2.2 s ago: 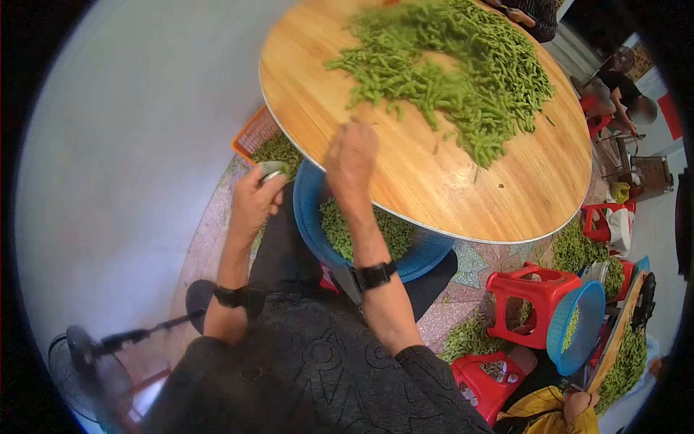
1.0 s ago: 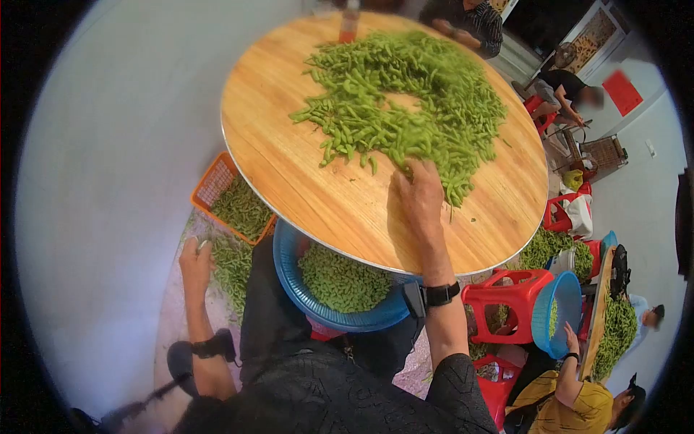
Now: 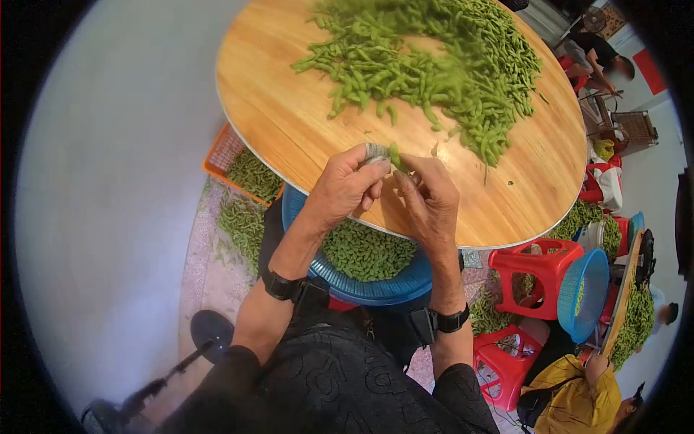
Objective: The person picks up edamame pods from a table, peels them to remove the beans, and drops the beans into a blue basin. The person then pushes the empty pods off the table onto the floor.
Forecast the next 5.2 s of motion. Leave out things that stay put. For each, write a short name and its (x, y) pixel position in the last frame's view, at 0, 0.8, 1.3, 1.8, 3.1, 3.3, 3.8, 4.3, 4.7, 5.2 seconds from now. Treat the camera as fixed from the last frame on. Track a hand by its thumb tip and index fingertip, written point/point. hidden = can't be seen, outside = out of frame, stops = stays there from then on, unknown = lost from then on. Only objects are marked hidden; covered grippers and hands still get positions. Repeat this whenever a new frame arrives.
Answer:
right hand: (401, 178)/(405, 157) (403, 176)/(404, 157) (401, 179)/(402, 160) (402, 171)/(394, 164) (405, 168)/(390, 166) (407, 158)/(393, 163) (406, 158)/(393, 165) (407, 155)/(396, 172) (398, 165)/(387, 184) (399, 165)/(394, 176)

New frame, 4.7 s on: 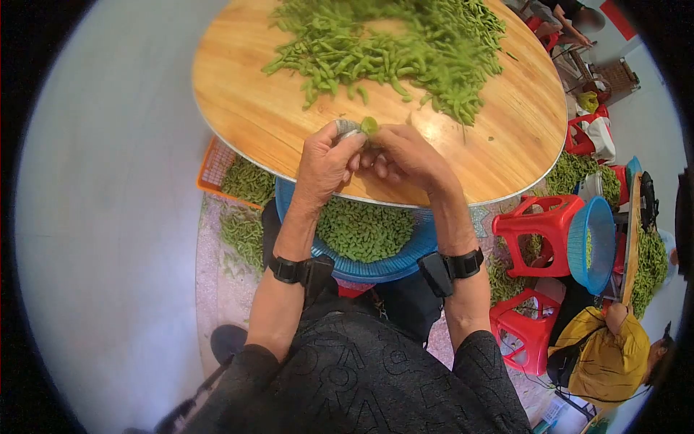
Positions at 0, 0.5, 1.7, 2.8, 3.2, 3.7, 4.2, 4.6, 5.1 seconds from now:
green edamame pod: (369, 127) (369, 129) (339, 131) hidden hidden hidden hidden hidden hidden
green edamame pod: hidden hidden hidden hidden hidden hidden (377, 131) (362, 143) (357, 146)
left hand: (361, 135)/(363, 140) (360, 137)/(362, 142) (328, 131)/(333, 129) (216, 217)/(218, 223) (226, 191)/(228, 185) (253, 184)/(256, 180) (347, 160)/(353, 158) (356, 156)/(359, 159) (348, 155)/(354, 157)
right hand: (373, 137)/(366, 156) (374, 136)/(372, 147) (375, 147)/(367, 159) (463, 105)/(467, 103) (455, 113)/(458, 110) (455, 89)/(449, 76) (384, 149)/(379, 136) (372, 158)/(368, 143) (371, 162)/(366, 146)

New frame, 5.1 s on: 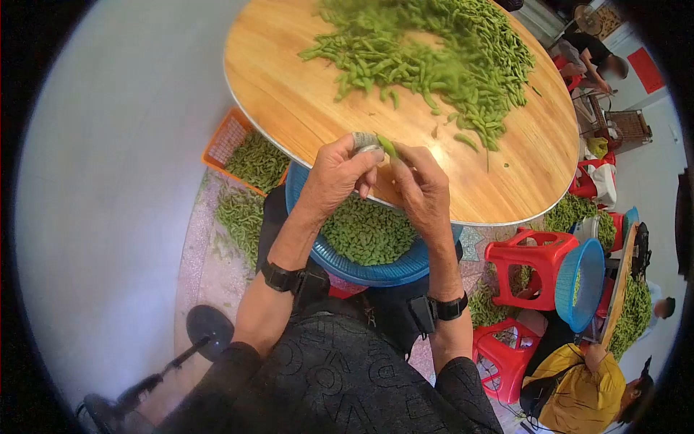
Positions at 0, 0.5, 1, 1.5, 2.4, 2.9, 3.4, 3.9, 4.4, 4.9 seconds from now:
green edamame pod: (387, 146) (388, 147) (387, 147) (386, 147) (392, 151) (392, 150) (391, 148) (392, 148) (273, 145) hidden
left hand: (379, 153)/(382, 156) (379, 151)/(382, 155) (378, 150)/(382, 153) (377, 147)/(382, 153) (382, 154)/(384, 159) (384, 153)/(384, 159) (385, 156)/(384, 162) (384, 150)/(384, 157) (264, 148)/(271, 143) (228, 211)/(226, 216)
right hand: (397, 165)/(394, 148) (397, 164)/(397, 146) (394, 166)/(395, 144) (388, 164)/(392, 140) (401, 156)/(391, 165) (406, 151)/(392, 153) (400, 146)/(386, 151) (395, 154)/(389, 164) (390, 204)/(372, 197) (463, 161)/(466, 152)

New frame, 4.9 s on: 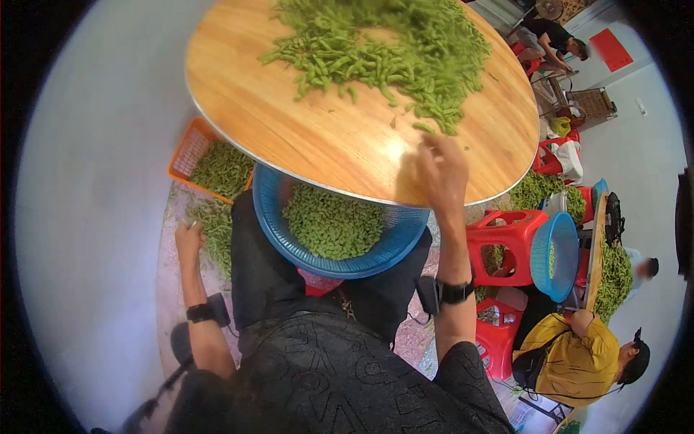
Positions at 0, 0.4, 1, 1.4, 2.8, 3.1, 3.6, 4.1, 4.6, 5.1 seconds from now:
green edamame pod: (424, 128) (417, 123) (350, 156) (351, 157) (347, 163) (341, 160) (336, 169) hidden hidden hidden
left hand: (198, 221)/(196, 227) (203, 190)/(205, 185) (343, 162)/(348, 164) (341, 163)/(348, 163) (337, 159)/(338, 165) (332, 157)/(334, 163) (326, 172)/(322, 172) (200, 199)/(203, 200) (200, 204)/(198, 212) (213, 179)/(216, 170)
right hand: (423, 147)/(425, 138) (420, 131)/(420, 129) (361, 163)/(356, 157) (361, 167)/(356, 160) (360, 159)/(347, 154) (352, 166)/(350, 153) (340, 173)/(339, 171) (362, 221)/(363, 216) (387, 79)/(391, 82) (391, 102)/(394, 98)

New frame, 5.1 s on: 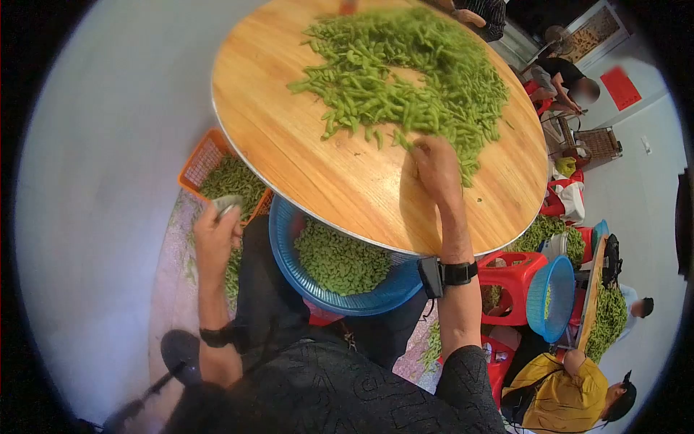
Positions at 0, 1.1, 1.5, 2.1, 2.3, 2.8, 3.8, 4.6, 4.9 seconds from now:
green edamame pod: (403, 142) (372, 191) (372, 192) (372, 193) (370, 193) (371, 196) (373, 201) stops
left hand: (235, 208)/(238, 199) (364, 198)/(366, 201) (366, 198)/(367, 202) (366, 199)/(367, 204) (364, 199)/(366, 202) (365, 204)/(363, 209) (366, 208)/(367, 209) stops
right hand: (416, 152)/(418, 147) (374, 206)/(376, 187) (377, 206)/(378, 188) (373, 208)/(373, 195) (368, 212)/(370, 193) (368, 214)/(372, 192) (371, 219)/(377, 196) (371, 222)/(379, 197) (371, 224)/(373, 203)

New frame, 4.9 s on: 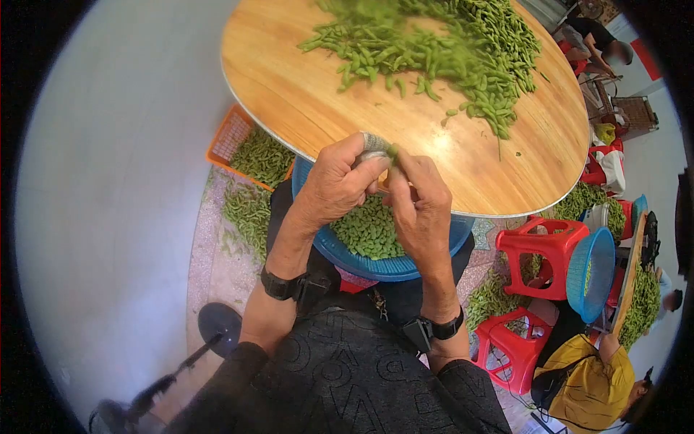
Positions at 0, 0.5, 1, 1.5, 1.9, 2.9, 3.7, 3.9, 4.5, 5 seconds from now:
green edamame pod: (393, 153) (393, 165) (394, 178) (390, 180) (383, 188) hidden hidden hidden hidden hidden
green edamame pod: hidden hidden hidden hidden hidden hidden (373, 147) (371, 154) (376, 168) hidden
left hand: (382, 162)/(385, 163) (387, 169)/(381, 168) (386, 172)/(387, 177) (383, 176)/(384, 181) (373, 190)/(373, 190) (232, 192)/(233, 199) (353, 158)/(360, 154) (358, 166)/(364, 160) (363, 175)/(370, 174) (366, 180)/(354, 178)
right hand: (392, 175)/(394, 152) (402, 161)/(395, 157) (405, 171)/(394, 164) (401, 177)/(396, 162) (390, 184)/(380, 174) (415, 107)/(420, 103) (380, 155)/(374, 156) (379, 164)/(371, 163) (385, 176)/(377, 180) (382, 164)/(375, 157)

